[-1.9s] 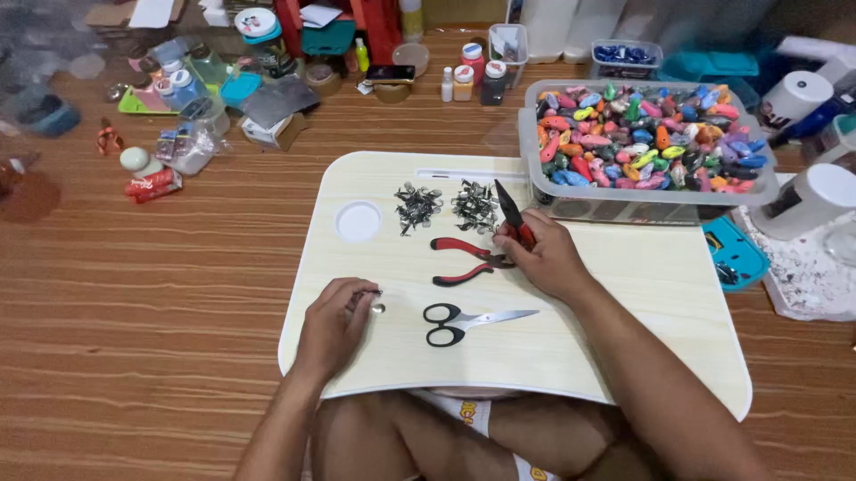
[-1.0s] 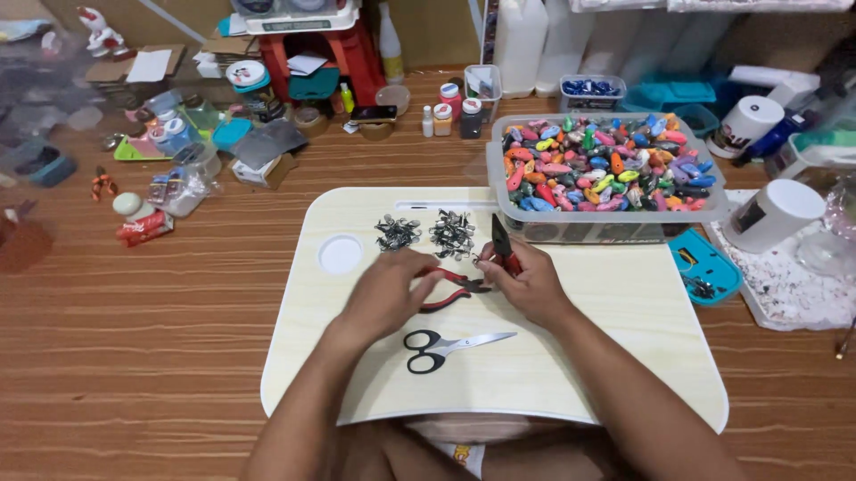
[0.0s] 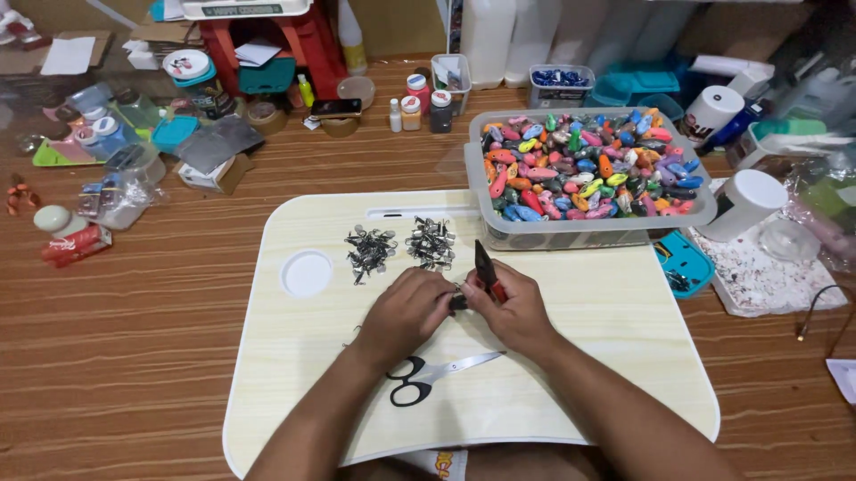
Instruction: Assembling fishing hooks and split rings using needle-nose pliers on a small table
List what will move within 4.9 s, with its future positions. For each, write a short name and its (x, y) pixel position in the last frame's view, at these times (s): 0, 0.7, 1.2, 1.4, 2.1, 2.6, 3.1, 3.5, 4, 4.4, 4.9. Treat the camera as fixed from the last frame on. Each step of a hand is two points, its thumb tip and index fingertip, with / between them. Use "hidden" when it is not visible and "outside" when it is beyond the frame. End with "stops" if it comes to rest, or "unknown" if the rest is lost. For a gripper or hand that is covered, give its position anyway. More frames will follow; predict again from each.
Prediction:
long red-handled needle-nose pliers: (490, 277) (511, 260) (520, 283) (510, 290) (489, 296) (490, 293) (480, 286) (462, 288) (451, 294) (436, 317) (437, 316)
small red-and-black pliers: (456, 302) (456, 302) (434, 292) (418, 285) (414, 289) (411, 289) (399, 276) (394, 283) (368, 270) stops
fishing hook with swivel and ring: (459, 286) (471, 265) (479, 269) (472, 274) (451, 281) (450, 279) (439, 277) (430, 284) (406, 269) stops
left hand: (452, 292)/(451, 288) (446, 308)/(437, 274) (430, 317)/(424, 285) (405, 300)/(432, 292) (412, 306)/(420, 294) (419, 296)/(418, 290) (406, 288)/(395, 281) (406, 288)/(388, 283) (385, 274)/(368, 272) (377, 271)/(360, 272) (383, 277)/(366, 277)
right hand: (464, 287)/(468, 290) (485, 265)/(482, 274) (491, 274)/(493, 277) (481, 280)/(484, 286) (460, 288)/(466, 293) (460, 286)/(463, 291) (449, 293)/(452, 293) (439, 300)/(442, 300) (447, 303)/(433, 265) (438, 328)/(427, 270) (442, 328)/(426, 273)

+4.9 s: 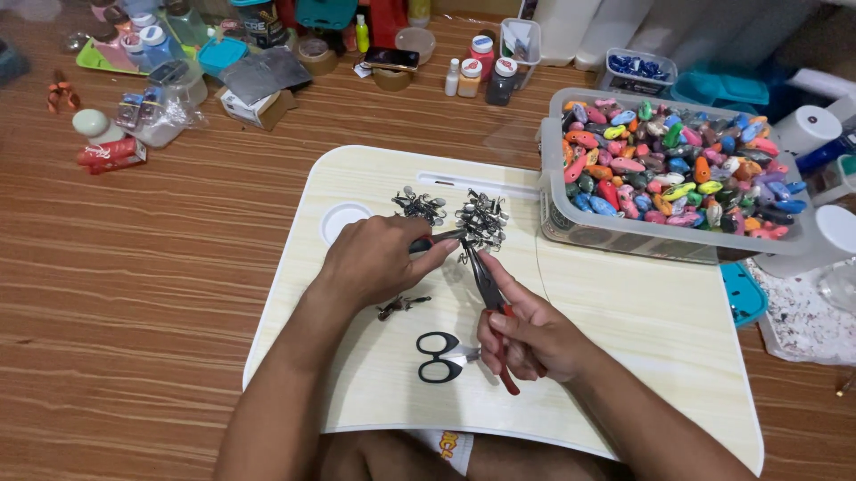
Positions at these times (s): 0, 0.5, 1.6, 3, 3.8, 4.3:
long red-handled needle-nose pliers: (494, 299) (497, 300) (499, 301) (539, 284) (494, 303) (495, 298)
small red-and-black pliers: (427, 242) (433, 242) (436, 244) (467, 273) (431, 236) (446, 249)
fishing hook with swivel and ring: (465, 249) (472, 248) (472, 251) (505, 277) (467, 234) (481, 248)
left hand: (446, 247)/(423, 244) (451, 245)/(429, 250) (455, 246)/(429, 253) (488, 273)/(465, 279) (449, 237)/(424, 247) (465, 250)/(438, 255)
right hand: (498, 313)/(487, 251) (499, 312)/(485, 251) (508, 307)/(487, 251) (507, 290)/(510, 289) (490, 319)/(485, 252) (493, 310)/(494, 249)

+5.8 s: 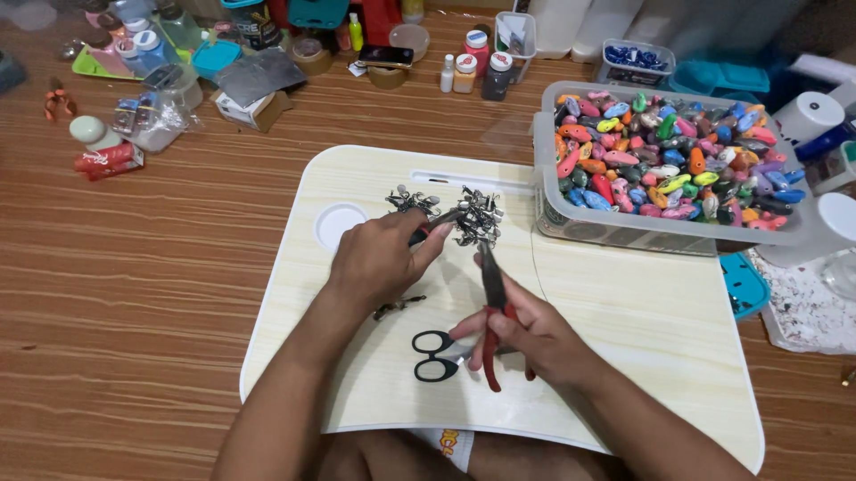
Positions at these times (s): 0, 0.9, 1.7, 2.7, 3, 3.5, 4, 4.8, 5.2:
long red-handled needle-nose pliers: (496, 298) (492, 299) (497, 299) (537, 283) (537, 287) (565, 254) (560, 256) (556, 276) (555, 275)
small red-and-black pliers: (428, 228) (423, 240) (435, 242) (446, 254) (458, 264) (481, 285) (442, 251) stops
fishing hook with swivel and ring: (465, 226) (462, 250) (470, 249) (481, 261) (495, 270) (518, 273) stops
left hand: (444, 231)/(422, 232) (443, 245)/(420, 241) (453, 247)/(425, 251) (466, 255)/(443, 259) (479, 265)/(456, 270) (490, 301)/(475, 271) (500, 291)/(506, 258) (501, 284)/(507, 275) (500, 286)/(506, 276)
right hand: (492, 317)/(481, 253) (497, 311)/(482, 254) (489, 325)/(480, 248) (490, 292)/(501, 269) (498, 286)/(501, 275) (539, 258)/(531, 266) (532, 261)/(522, 270) (514, 284)/(511, 265) (516, 285)/(511, 265)

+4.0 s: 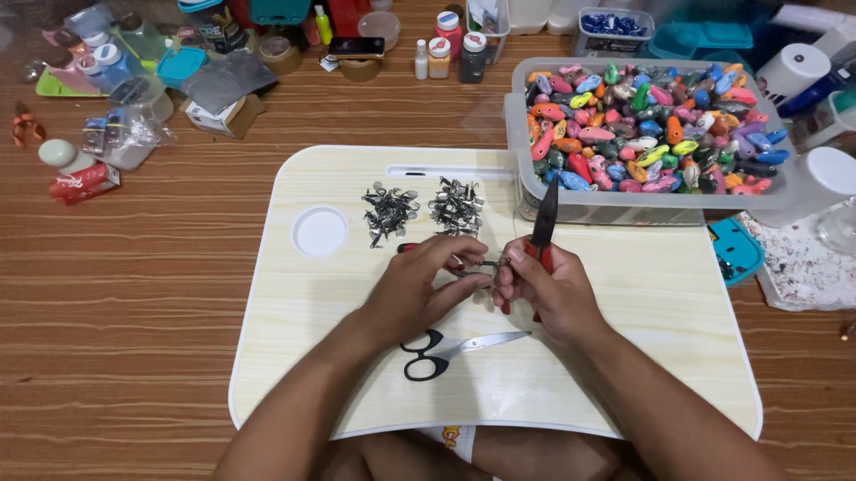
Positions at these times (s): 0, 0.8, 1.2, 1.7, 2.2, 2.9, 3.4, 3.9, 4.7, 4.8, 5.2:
long red-handled needle-nose pliers: (540, 240) (536, 262) (536, 261) (540, 259) (537, 276) (535, 276) (544, 256) (514, 272) (512, 281) (508, 277) (528, 258)
fishing hook with swivel and ring: (495, 263) (493, 269) (494, 267) (491, 271) (481, 277) (473, 276) (490, 277) (470, 274) (481, 262) (476, 259) (490, 256)
left hand: (480, 283)/(484, 249) (480, 277)/(484, 267) (479, 278)/(484, 268) (477, 273)/(484, 265) (473, 264)/(479, 251) (469, 261)/(474, 244) (472, 282)/(475, 269) (462, 263)/(471, 227) (491, 287)/(497, 250) (487, 280)/(492, 244) (457, 257)/(454, 220)
right hand: (512, 249)/(504, 258) (495, 274)/(491, 255) (498, 275)/(491, 255) (493, 287)/(497, 251) (492, 289)/(496, 279) (490, 289)/(496, 279) (510, 270)/(506, 271) (497, 280)/(482, 272) (486, 289)/(482, 294) (489, 282)/(483, 286) (510, 266)/(496, 265)

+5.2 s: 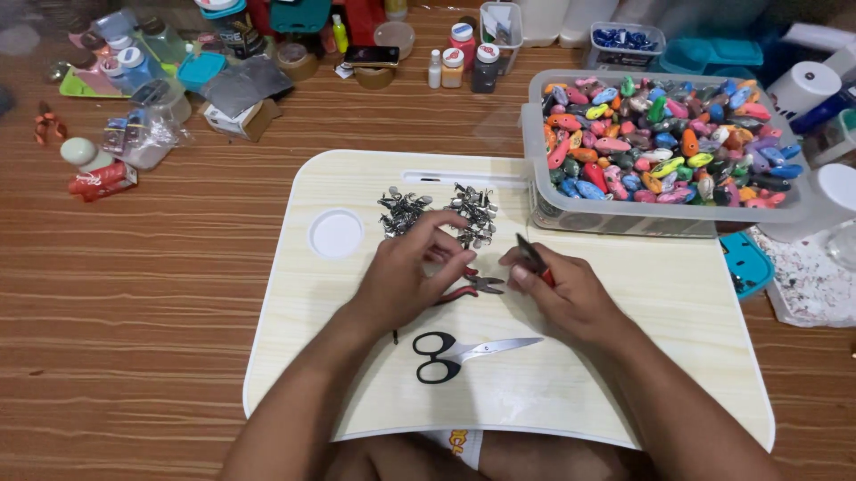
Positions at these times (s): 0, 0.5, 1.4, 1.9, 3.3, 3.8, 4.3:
long red-handled needle-nose pliers: (538, 263) (556, 262) (596, 235) (546, 286) (571, 292) (568, 294) (554, 295)
small red-and-black pliers: (465, 282) (465, 282) (465, 282) (465, 282) (471, 277) (479, 270) (470, 272)
fishing hook with swivel and ring: (499, 260) (512, 257) (523, 252) stops
fishing hook with swivel and ring: hidden hidden (393, 273) (493, 282) (520, 259) (524, 261) (511, 267)
left hand: (468, 261)/(466, 223) (444, 269)/(453, 254) (384, 283)/(375, 279) (486, 299)/(486, 281) (472, 291)/(459, 280) (476, 282)/(471, 268) (469, 290)/(471, 276)
right hand: (519, 270)/(505, 269) (532, 271)/(529, 257) (563, 235)/(549, 229) (500, 291)/(496, 285) (531, 265)/(535, 270) (531, 267)/(539, 276) (517, 272)/(524, 284)

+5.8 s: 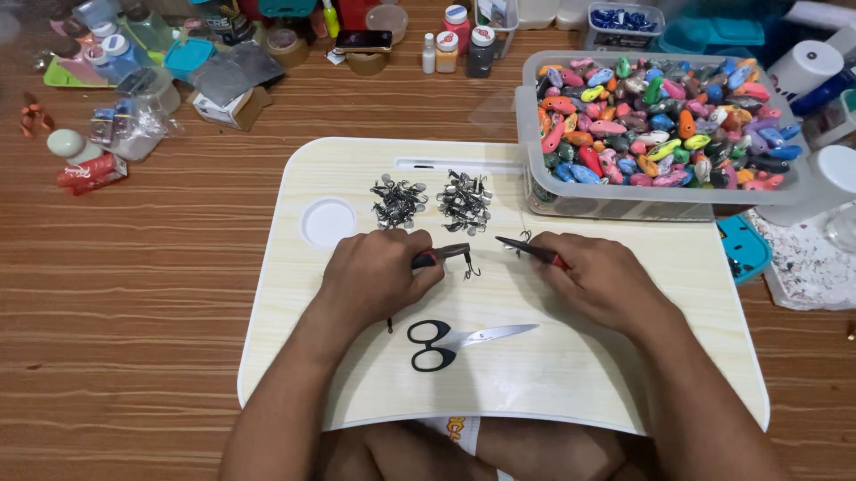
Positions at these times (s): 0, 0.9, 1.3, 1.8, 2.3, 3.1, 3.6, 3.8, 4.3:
long red-handled needle-nose pliers: (544, 255) (528, 282) (531, 277) (512, 262) (473, 291) (480, 282) stops
small red-and-black pliers: (431, 257) (437, 268) (435, 260) (409, 238) (405, 230) (422, 239) (426, 242) (424, 238) (404, 228)
fishing hook with swivel and ring: (469, 266) (475, 281) (476, 270) (449, 242) (443, 228) (459, 233) (465, 236) (460, 229) (442, 222)
left hand: (440, 264)/(417, 260) (444, 278)/(425, 272) (445, 268)/(424, 266) (421, 245)/(403, 245) (411, 234)/(395, 240) (440, 239)/(416, 248) (445, 243)/(430, 252) (439, 238)/(429, 249) (422, 225)/(403, 232)
right hand: (548, 265)/(541, 254) (538, 292)/(525, 281) (533, 289)/(519, 266) (519, 280)/(497, 255) (477, 312)/(466, 243) (482, 297)/(475, 236) (496, 295)/(474, 236) (485, 294)/(469, 231) (487, 294)/(477, 229)

